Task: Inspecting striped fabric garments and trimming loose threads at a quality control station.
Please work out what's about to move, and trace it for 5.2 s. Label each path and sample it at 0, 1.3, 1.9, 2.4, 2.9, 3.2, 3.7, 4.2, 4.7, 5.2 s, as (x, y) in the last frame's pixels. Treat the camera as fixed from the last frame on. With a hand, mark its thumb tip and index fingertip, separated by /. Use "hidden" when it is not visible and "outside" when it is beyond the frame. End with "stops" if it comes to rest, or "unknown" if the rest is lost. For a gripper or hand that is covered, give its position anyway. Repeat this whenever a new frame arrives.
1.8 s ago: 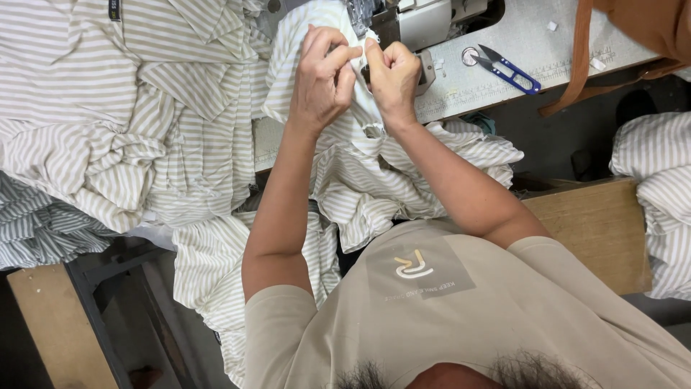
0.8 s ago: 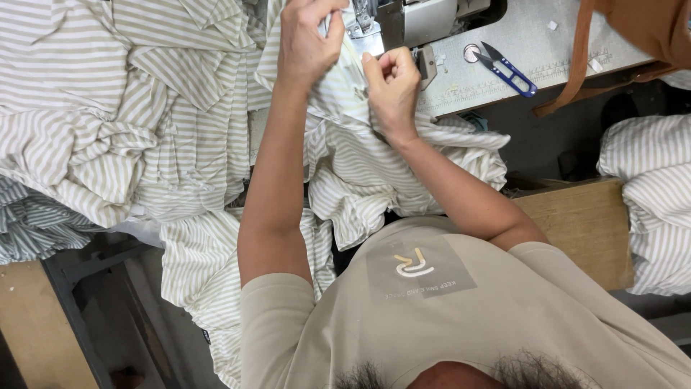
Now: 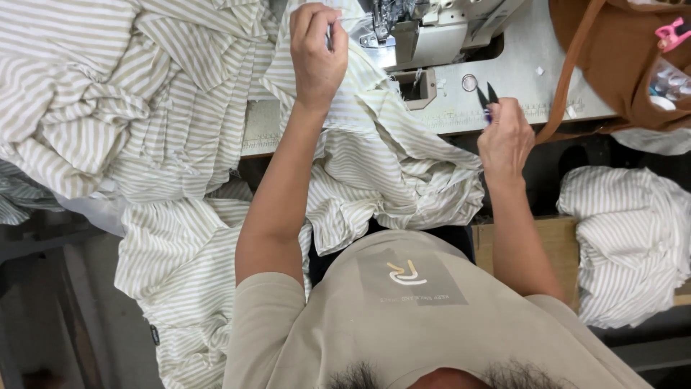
beige and white striped garment: (373, 151) (363, 181) (364, 183) (360, 201) (343, 207) (330, 221) (337, 175) (368, 169) (354, 177) (355, 179)
left hand: (332, 20)/(338, 19) (279, 145)/(328, 111) (328, 244)/(332, 235) (329, 212)/(343, 192) (305, 221)/(310, 215) (300, 208)/(284, 205) unknown
right hand: (497, 105)/(494, 108) (432, 110)/(439, 103) (431, 199)/(434, 195) (336, 164)/(330, 161) (309, 173)/(313, 169) (299, 181)/(301, 178) (384, 153)/(377, 161) (443, 176)/(454, 182) (363, 134)/(376, 131) (375, 136)/(389, 145)

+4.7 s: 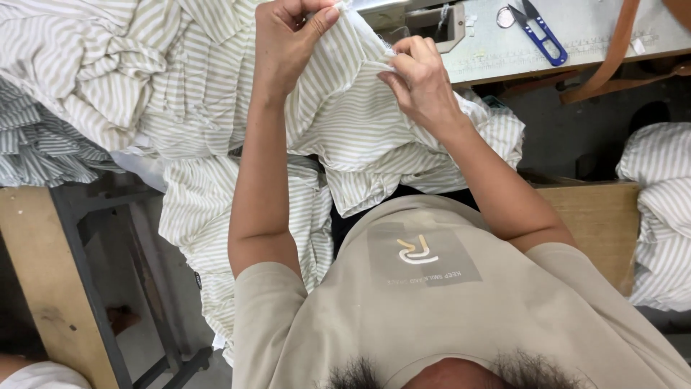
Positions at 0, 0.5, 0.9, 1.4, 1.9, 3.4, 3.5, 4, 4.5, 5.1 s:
beige and white striped garment: (367, 124) (369, 126) (369, 129) (376, 134) (373, 135) (378, 107) (378, 107) (382, 112) (383, 116) (388, 117)
left hand: (339, 9)/(337, 7) (326, 14)/(323, 11) (331, 21)/(326, 17) (365, 42)/(359, 36) (367, 53)/(358, 47) outside outside outside outside outside
right hand: (379, 77)/(393, 73) (392, 79)/(408, 89) (396, 86)/(411, 94) (368, 55)/(373, 32) (372, 47)/(369, 38) outside outside outside stops

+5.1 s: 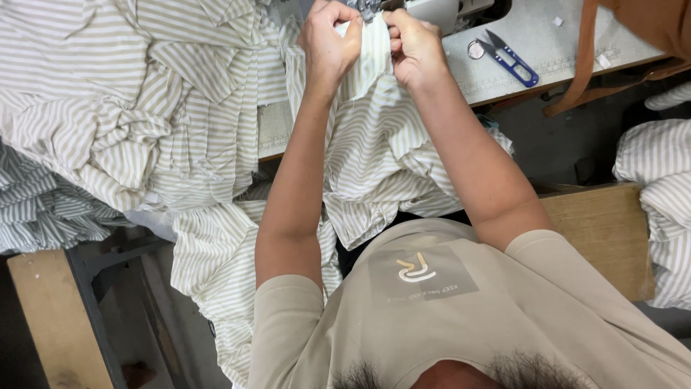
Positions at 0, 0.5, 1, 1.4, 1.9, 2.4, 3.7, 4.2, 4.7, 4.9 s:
beige and white striped garment: (380, 149) (373, 145) (372, 140) (376, 136) (359, 125) (384, 166) (390, 150) (390, 151) (390, 144) (393, 153)
right hand: (384, 14)/(393, 23) (385, 19)/(390, 19) (385, 19)/(395, 23) (396, 78)/(401, 79) (398, 108)/(412, 101) (386, 140)/(391, 146) (385, 82)/(387, 80) (390, 99)/(385, 89) (425, 157)/(430, 146) (432, 164)/(432, 162)

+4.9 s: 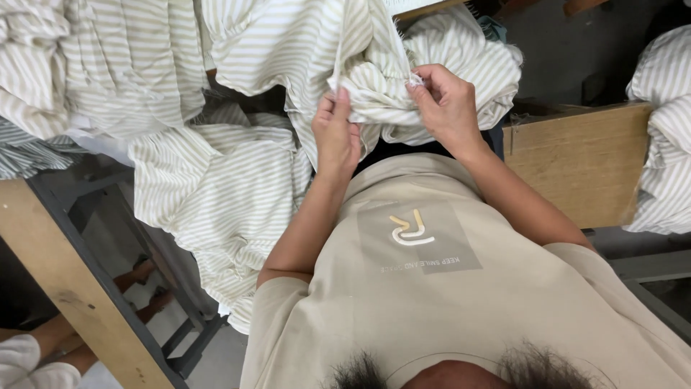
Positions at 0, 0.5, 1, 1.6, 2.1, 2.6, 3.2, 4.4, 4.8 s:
beige and white striped garment: (362, 70) (347, 87) (345, 79) (348, 57) (361, 56) (369, 54) (365, 58) (371, 65) (367, 66)
left hand: (344, 91)/(347, 99) (358, 115)/(355, 106) (366, 107)/(366, 101) (358, 105)/(359, 105) (362, 61)/(351, 48) (351, 60)/(363, 54) (337, 46)/(343, 38) (329, 10)/outside outside
right hand: (409, 86)/(409, 83) (381, 109)/(381, 101) (380, 102)/(375, 110) outside outside outside outside outside outside

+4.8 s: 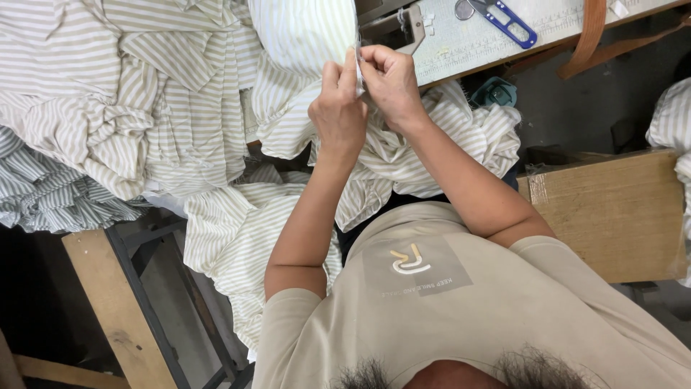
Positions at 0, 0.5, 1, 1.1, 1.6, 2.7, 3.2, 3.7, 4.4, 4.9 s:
beige and white striped garment: (373, 135) (368, 134) (362, 127) (363, 125) (366, 121) (373, 117) (368, 122) (360, 126) (359, 129) (355, 130)
left hand: (346, 84)/(349, 50) (337, 62)/(344, 37) (330, 39)/(322, 59) (332, 38)/(326, 58) (328, 42)/(331, 49) (346, 32)/(347, 16) (344, 35)/(347, 24) (327, 33)/(338, 11) (327, 34)/(336, 7) (324, 45)/(333, 3)
right hand: (357, 58)/(349, 63) (353, 46)/(346, 55) (349, 29)/(348, 43) (349, 28)/(348, 43) (349, 21)/(350, 37) (360, 15)/(361, 21) (348, 10)/(355, 12) (353, 8)/(354, 7) outside/(354, 13) outside/(359, 14)

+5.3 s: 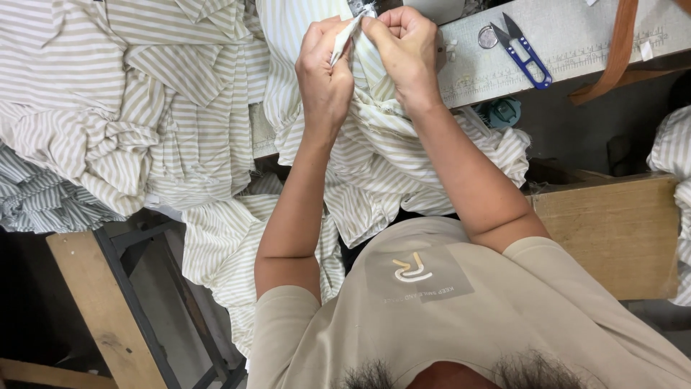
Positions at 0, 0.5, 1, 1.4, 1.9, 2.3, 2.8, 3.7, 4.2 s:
beige and white striped garment: (373, 146) (378, 144) (373, 146) (372, 146) (364, 122) (375, 139) (352, 146) (331, 137) (324, 130)
left hand: (339, 53)/(356, 19) (341, 64)/(365, 29) (341, 53)/(364, 29) (339, 57)/(362, 27) (317, 153)/(284, 150) (310, 157)/(310, 160) (245, 64)/(248, 55) (356, 157)/(329, 145) (358, 138)/(354, 140)
right hand: (365, 19)/(374, 28) (375, 21)/(378, 30) (373, 26)/(376, 31) (373, 45)/(376, 44) (406, 151)/(407, 148) (434, 184)/(441, 164) (417, 186)/(437, 195) (359, 197)/(359, 195) (367, 195)/(379, 196)

